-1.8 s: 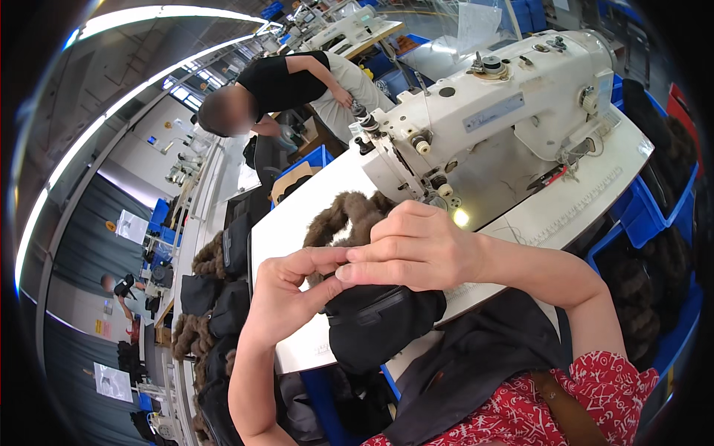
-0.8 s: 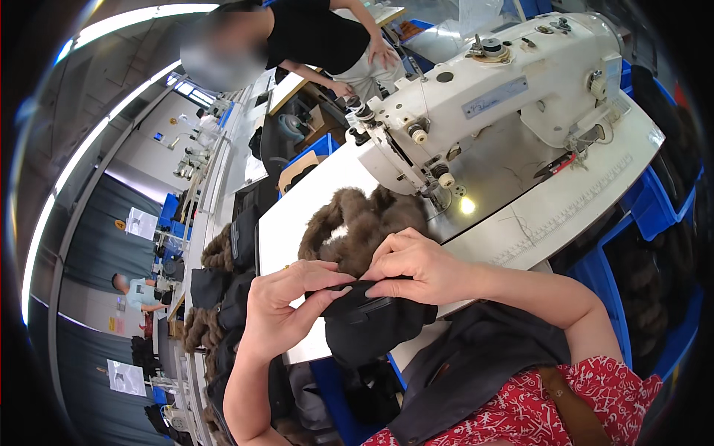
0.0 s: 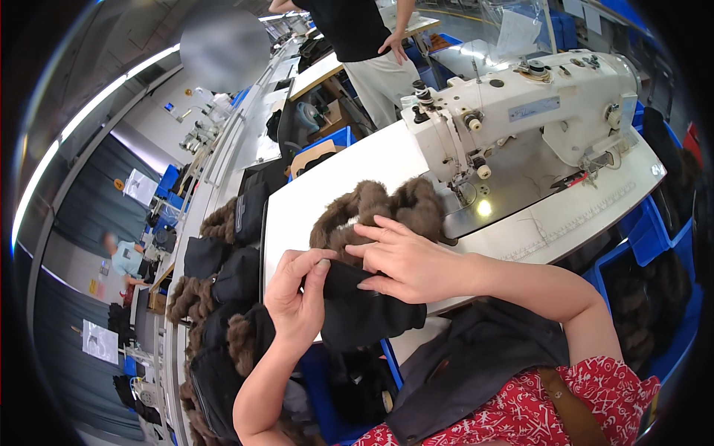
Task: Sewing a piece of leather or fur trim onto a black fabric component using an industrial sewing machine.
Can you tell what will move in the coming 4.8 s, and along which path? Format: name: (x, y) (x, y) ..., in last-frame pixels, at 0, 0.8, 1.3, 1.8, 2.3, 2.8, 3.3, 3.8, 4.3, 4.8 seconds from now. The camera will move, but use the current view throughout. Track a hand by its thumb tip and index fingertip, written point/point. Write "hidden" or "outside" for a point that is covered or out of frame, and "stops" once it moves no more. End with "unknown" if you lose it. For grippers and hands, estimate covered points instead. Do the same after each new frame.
black fabric bag with brown fur trim and handles: (370, 279) (414, 313) (426, 298) (435, 296) (440, 284) (443, 292) (444, 280) (445, 286) (448, 276) (446, 286)
left hand: (324, 263)/(330, 254) (443, 219)/(445, 213) (436, 232)/(433, 226) (384, 243)/(388, 227) (398, 204)/(406, 193) (450, 226)/(447, 222) (456, 223)/(459, 214) (456, 227)/(458, 217) (458, 228)/(462, 215) (449, 226)/(452, 220)
right hand: (365, 288)/(373, 267) (436, 244)/(441, 266) (466, 249)/(458, 235) (475, 250)/(467, 235) (475, 249)/(466, 237) (478, 246)/(468, 233) (490, 227)/(487, 219) (491, 230)/(493, 224) (483, 177)/(481, 191) (483, 249)/(468, 238)

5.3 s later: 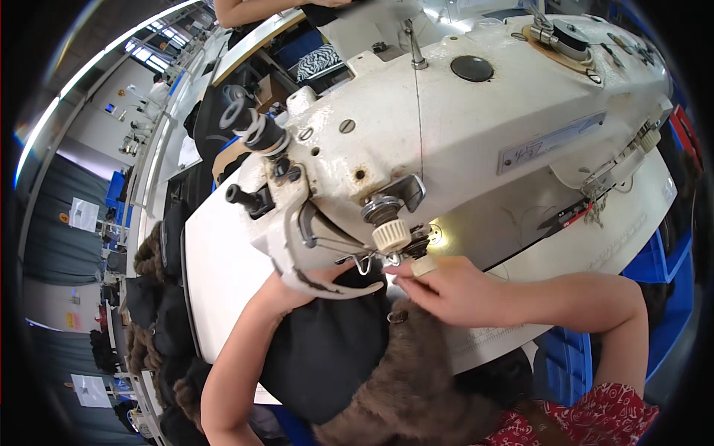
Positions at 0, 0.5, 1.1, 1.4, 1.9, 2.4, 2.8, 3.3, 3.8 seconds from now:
black fabric bag with brown fur trim and handles: (363, 366) (310, 410) outside outside outside outside outside outside outside
left hand: (358, 265)/(361, 246) (183, 295)/(184, 293) (263, 405)/(251, 401) (296, 419)/(299, 411) (273, 383)/(277, 374) (373, 433)/(362, 437) (388, 415)/(382, 401) (262, 403)/(260, 405) (349, 398)/(357, 387)
right hand: (402, 300)/(394, 280) (280, 361)/(264, 329) (310, 437)/(331, 418) (337, 432)/(339, 417) (370, 397)/(379, 394) (429, 381)/(419, 373) (416, 394)/(405, 378) (391, 391)/(390, 381) (363, 404)/(369, 392)

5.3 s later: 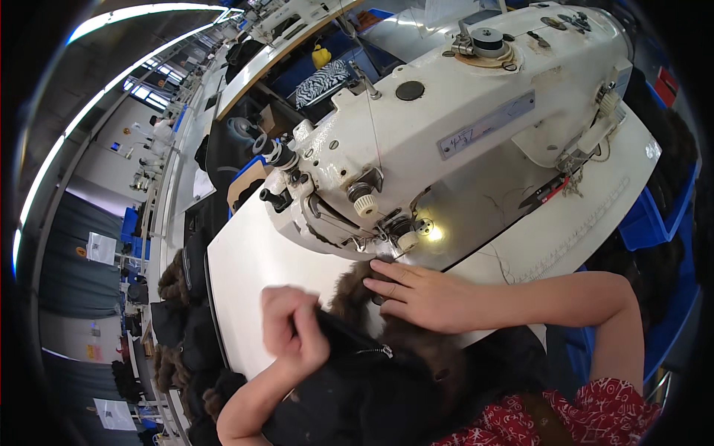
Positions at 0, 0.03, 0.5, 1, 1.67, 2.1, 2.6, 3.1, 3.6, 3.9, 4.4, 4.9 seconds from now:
black fabric bag with brown fur trim and handles: (368, 385) (368, 386) (368, 390) (382, 375) (384, 356) (393, 355) (380, 340) (377, 355) (388, 356) (386, 352) (378, 331) (381, 324)
left hand: (304, 300)/(309, 297) (293, 317)/(298, 317) (385, 277)/(384, 272) (399, 265)/(397, 258) (371, 249)/(371, 239) (366, 322)/(377, 286) (390, 277)/(391, 262) (395, 293)/(398, 274) (398, 291)/(402, 271) (403, 279)/(398, 269) (401, 264)/(397, 257) (403, 268)/(400, 257)
right hand: (414, 316)/(381, 304) (407, 322)/(379, 310) (446, 392)/(437, 386) (428, 310)/(417, 301) (418, 287)/(399, 275) (423, 286)/(414, 276) (427, 297)/(413, 281) (438, 310)/(422, 297) (439, 268)/(433, 259) (443, 264)/(440, 257) (439, 259)/(431, 255) (442, 257)/(439, 252)

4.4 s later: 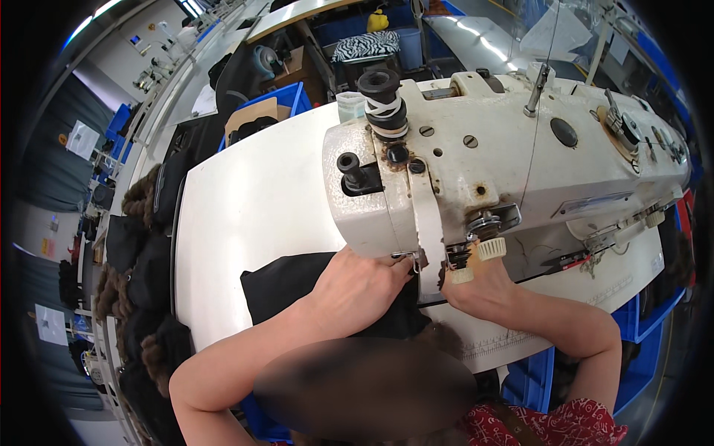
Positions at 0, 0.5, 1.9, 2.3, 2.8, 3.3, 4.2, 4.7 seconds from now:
black fabric bag with brown fur trim and handles: (357, 334) (362, 328) (358, 379) (355, 378) (348, 366) (354, 365) (371, 367) (380, 363)
left hand: (408, 274)/(403, 262) (407, 277)/(407, 264) (351, 329)/(368, 303) (356, 326)/(378, 300) (372, 290)/(361, 302) (370, 292)/(364, 294) (386, 293)/(385, 294) (381, 297)/(357, 279)
right hand: (443, 279)/(436, 272) (446, 278)/(444, 272) (389, 357)/(390, 316) (394, 354)/(391, 317) (384, 301)/(373, 315) (397, 308)/(393, 314) (400, 298)/(396, 310) (415, 299)/(413, 308)

